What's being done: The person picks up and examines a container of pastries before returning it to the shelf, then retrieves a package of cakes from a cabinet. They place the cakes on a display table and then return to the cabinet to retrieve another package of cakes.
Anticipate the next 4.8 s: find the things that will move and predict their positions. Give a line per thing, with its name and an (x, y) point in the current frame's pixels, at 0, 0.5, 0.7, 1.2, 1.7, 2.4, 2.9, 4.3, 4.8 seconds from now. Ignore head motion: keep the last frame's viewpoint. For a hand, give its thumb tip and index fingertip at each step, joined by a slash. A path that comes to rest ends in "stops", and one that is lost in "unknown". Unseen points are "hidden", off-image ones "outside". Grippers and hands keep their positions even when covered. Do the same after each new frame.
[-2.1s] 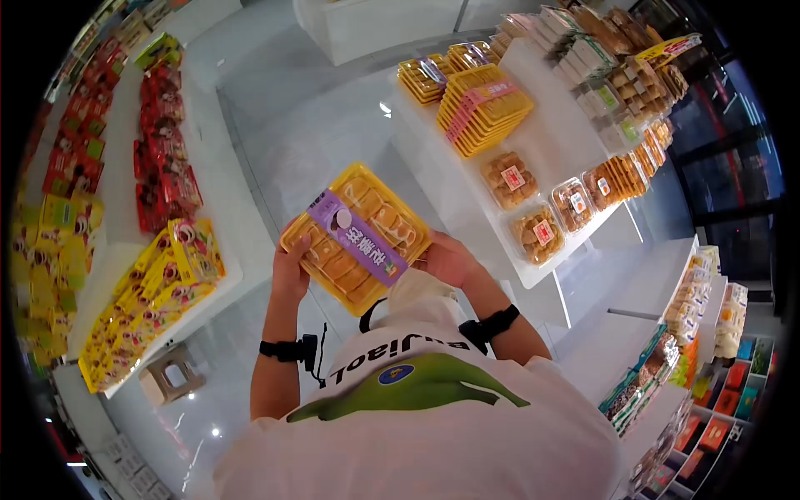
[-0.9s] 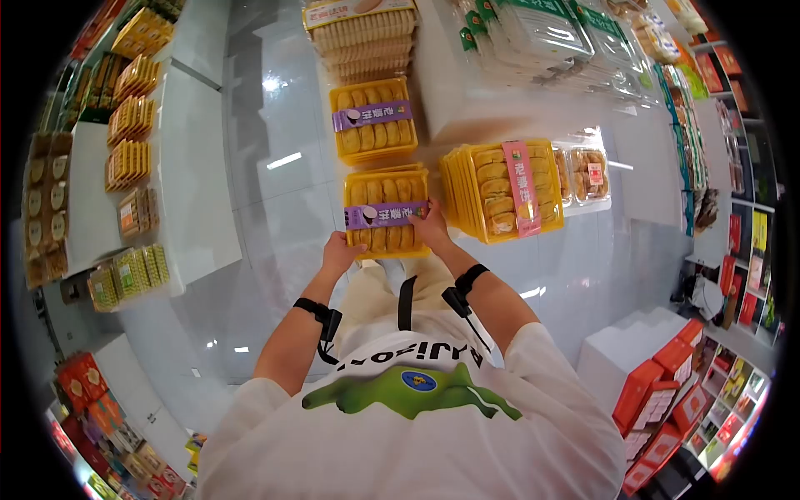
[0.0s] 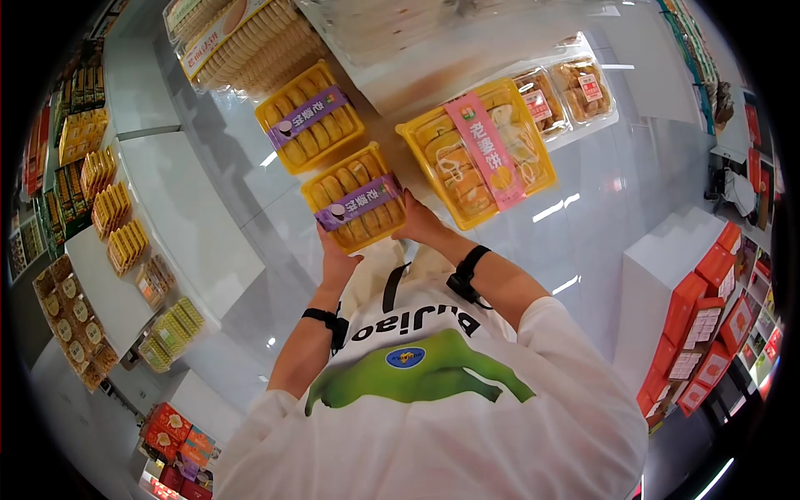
left hand: (362, 247)/(319, 216) (356, 247)/(320, 220) (357, 253)/(322, 223) (361, 250)/(321, 219) (419, 275)/(411, 278) (624, 187)/(619, 189) (664, 129)/(663, 130) outside outside
right hand: (393, 223)/(404, 183) (413, 217)/(415, 210) (415, 218)/(419, 202) (500, 296)/(509, 278) (565, 325)/(566, 326) (654, 256)/(653, 252) (695, 187)/(695, 184) outside outside

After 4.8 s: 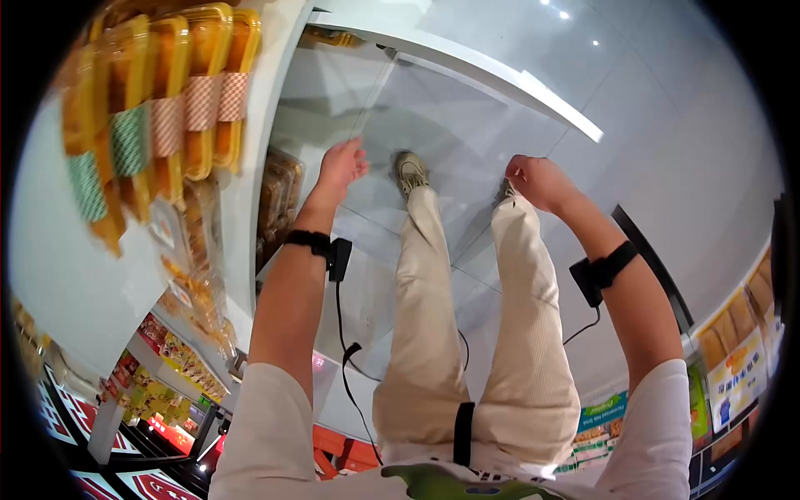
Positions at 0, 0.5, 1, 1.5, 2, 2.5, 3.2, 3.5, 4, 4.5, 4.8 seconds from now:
yellow pastry box with purple label: (332, 36) (332, 36) (328, 37) (306, 98) (429, 321) outside outside outside (262, 479) (201, 452) (176, 437)
left hand: (360, 138)/(360, 143) (327, 32)/(334, 38) (310, 36)/(316, 31) (299, 143)/(300, 132) (366, 333)/(373, 296) outside/(365, 486) outside outside/(333, 496) (285, 471)/(283, 461) (217, 437)/(214, 427) (189, 422)/(186, 414)
right hand: (518, 177)/(513, 174) (437, 117)/(435, 117) (451, 119)/(448, 119) (549, 193)/(545, 193) (537, 301)/(531, 260) outside outside/(311, 497) outside/(302, 487) (259, 466)/(261, 456) (210, 441)/(207, 428) (185, 423)/(182, 412)

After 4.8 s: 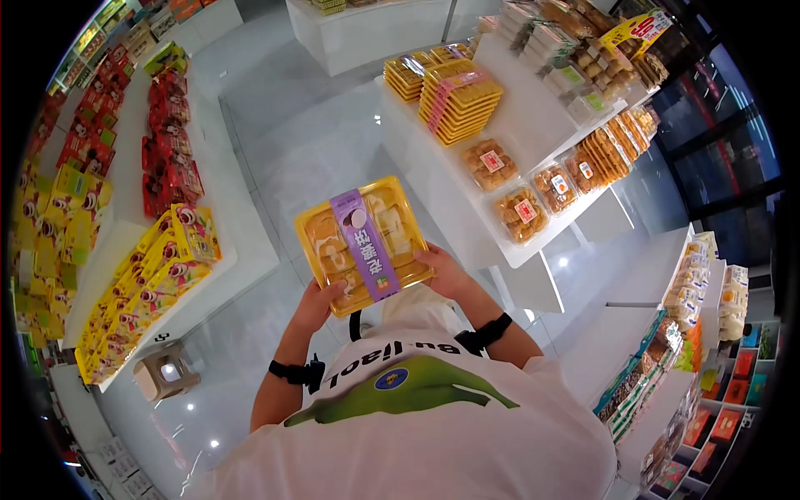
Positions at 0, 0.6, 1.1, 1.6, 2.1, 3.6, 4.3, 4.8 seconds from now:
yellow pastry box with purple label: (364, 244) (299, 80) (321, 38) (385, 16) (445, 33) (462, 55) stops
left hand: (343, 279)/(348, 263) (285, 108)/(292, 108) (308, 34)/(313, 40) (376, 11)/(379, 16) (435, 28)/(432, 33) (458, 49)/(468, 51) (370, 47)/(375, 46) (345, 91)/(349, 94)
right hand: (416, 250)/(404, 239) (322, 87)/(322, 88) (345, 41)/(344, 45) (397, 27)/(401, 33) (455, 43)/(461, 52) (460, 71)/(460, 79) (340, 55)/(343, 59) (312, 92)/(315, 98)

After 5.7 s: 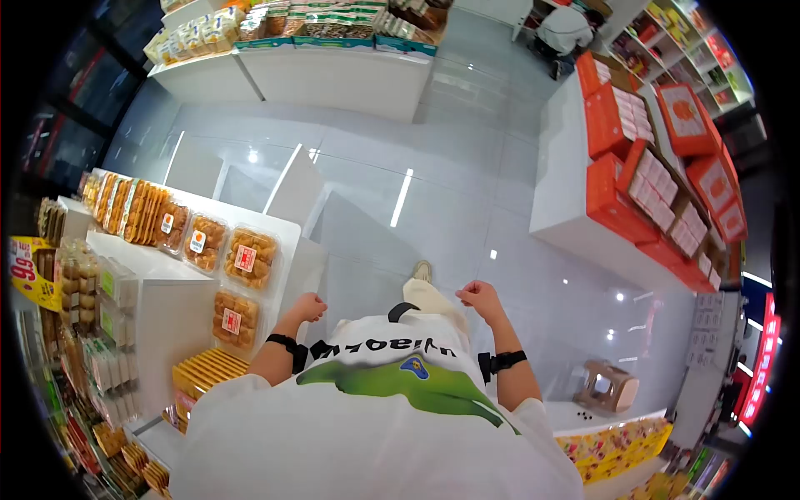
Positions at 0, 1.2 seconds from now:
left hand: (327, 304)/(323, 304) (258, 89)/(261, 95)
right hand: (456, 292)/(461, 293) (269, 37)/(272, 38)

